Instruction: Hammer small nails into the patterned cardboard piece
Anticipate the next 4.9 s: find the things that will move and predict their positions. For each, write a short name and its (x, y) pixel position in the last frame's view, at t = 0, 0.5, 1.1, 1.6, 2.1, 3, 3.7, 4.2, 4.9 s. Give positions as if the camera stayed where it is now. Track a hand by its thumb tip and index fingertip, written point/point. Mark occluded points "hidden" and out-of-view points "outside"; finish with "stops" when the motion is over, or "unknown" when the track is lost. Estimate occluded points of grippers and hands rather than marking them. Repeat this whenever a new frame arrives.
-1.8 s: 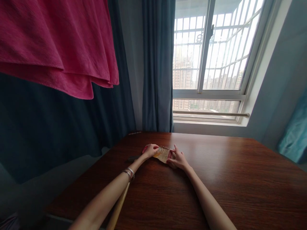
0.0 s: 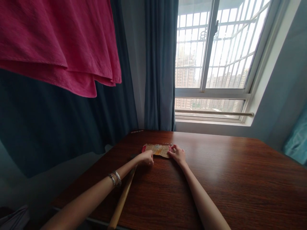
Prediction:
left hand: (153, 164)/(152, 164) (160, 147)/(160, 146) (163, 141)/(163, 141) (159, 164)/(158, 164) (165, 146)/(166, 147) (166, 163)/(164, 162) (164, 144)/(165, 143) unknown
right hand: (170, 151)/(173, 146) (170, 151)/(173, 146) (170, 151)/(173, 146) (170, 151)/(173, 146) (170, 151)/(172, 147) (173, 147)/(172, 147) (171, 147)/(171, 147) (173, 144)/(173, 145) (166, 157)/(169, 157)

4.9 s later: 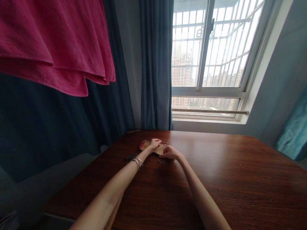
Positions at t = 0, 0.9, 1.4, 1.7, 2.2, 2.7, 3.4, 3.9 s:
left hand: (162, 141)/(163, 143) (155, 155)/(155, 156) (164, 146)/(165, 146) (166, 146)/(166, 145) (163, 145)/(163, 145) (148, 169)/(150, 168) unknown
right hand: (162, 157)/(165, 157) (167, 147)/(166, 147) (169, 145)/(169, 146) (171, 145)/(170, 146) (169, 145)/(169, 147) (161, 167)/(160, 166) (162, 166)/(161, 165) (170, 161)/(172, 145)

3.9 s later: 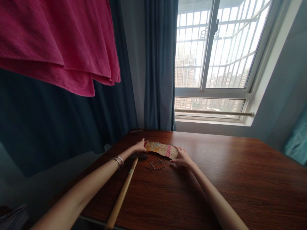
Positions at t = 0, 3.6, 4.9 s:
patterned cardboard piece: (161, 149) (167, 142) (202, 156)
left hand: (145, 152)/(145, 138) (166, 150)/(170, 144) (189, 157)/(190, 155)
right hand: (172, 162)/(175, 146) (173, 144)/(174, 143) (224, 170)/(221, 160)

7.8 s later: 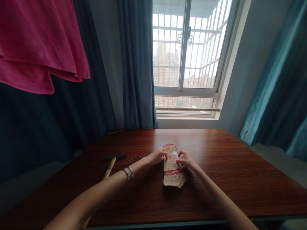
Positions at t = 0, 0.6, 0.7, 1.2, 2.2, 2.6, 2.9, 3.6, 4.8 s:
left hand: (165, 159)/(167, 160) (170, 155)/(172, 156) (170, 155)/(172, 156) (172, 162)/(171, 161) (169, 165)/(171, 159) (149, 151)/(152, 149) (129, 150)/(129, 153) (138, 164)/(137, 167) (161, 186)/(159, 188)
right hand: (177, 162)/(178, 158) (174, 166)/(173, 167) (177, 160)/(176, 158) (179, 163)/(178, 160) (178, 162)/(179, 160) (182, 157)/(181, 152) (190, 160)/(188, 160) (191, 184)/(188, 185) (167, 183)/(165, 186)

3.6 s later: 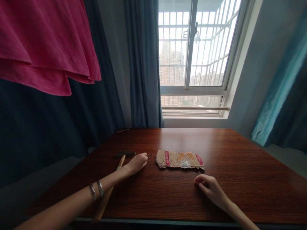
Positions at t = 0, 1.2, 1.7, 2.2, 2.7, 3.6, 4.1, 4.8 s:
small metal nail: hidden (173, 180) (174, 178) (177, 172) (179, 150) (173, 149) (173, 145) (170, 153)
left hand: (146, 161)/(145, 164) (169, 183)/(168, 186) (170, 183)/(167, 184) unknown
right hand: (199, 184)/(196, 184) (176, 181)/(174, 184) (176, 184)/(172, 180) (179, 174)/(177, 176) (179, 153)/(177, 154) (175, 150)/(173, 151) (174, 146)/(172, 147) (171, 152)/(170, 153)

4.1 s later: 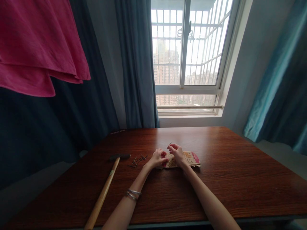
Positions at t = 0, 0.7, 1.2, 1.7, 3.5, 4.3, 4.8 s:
wooden-handled hammer: (106, 188) (106, 188) (106, 188) (106, 188) (172, 160) (185, 164) (185, 164)
small metal nail: (169, 145) (167, 153) stops
left hand: (168, 160)/(166, 155) (168, 159)/(167, 155) (166, 155)/(167, 155) (162, 153)/(164, 158) (167, 155)/(167, 157) stops
right hand: (170, 146)/(169, 147) (167, 153)/(167, 153) (167, 153)/(166, 154) (139, 166)/(140, 162) (170, 150)/(164, 153) (179, 155)/(180, 159) (179, 155)/(179, 160)

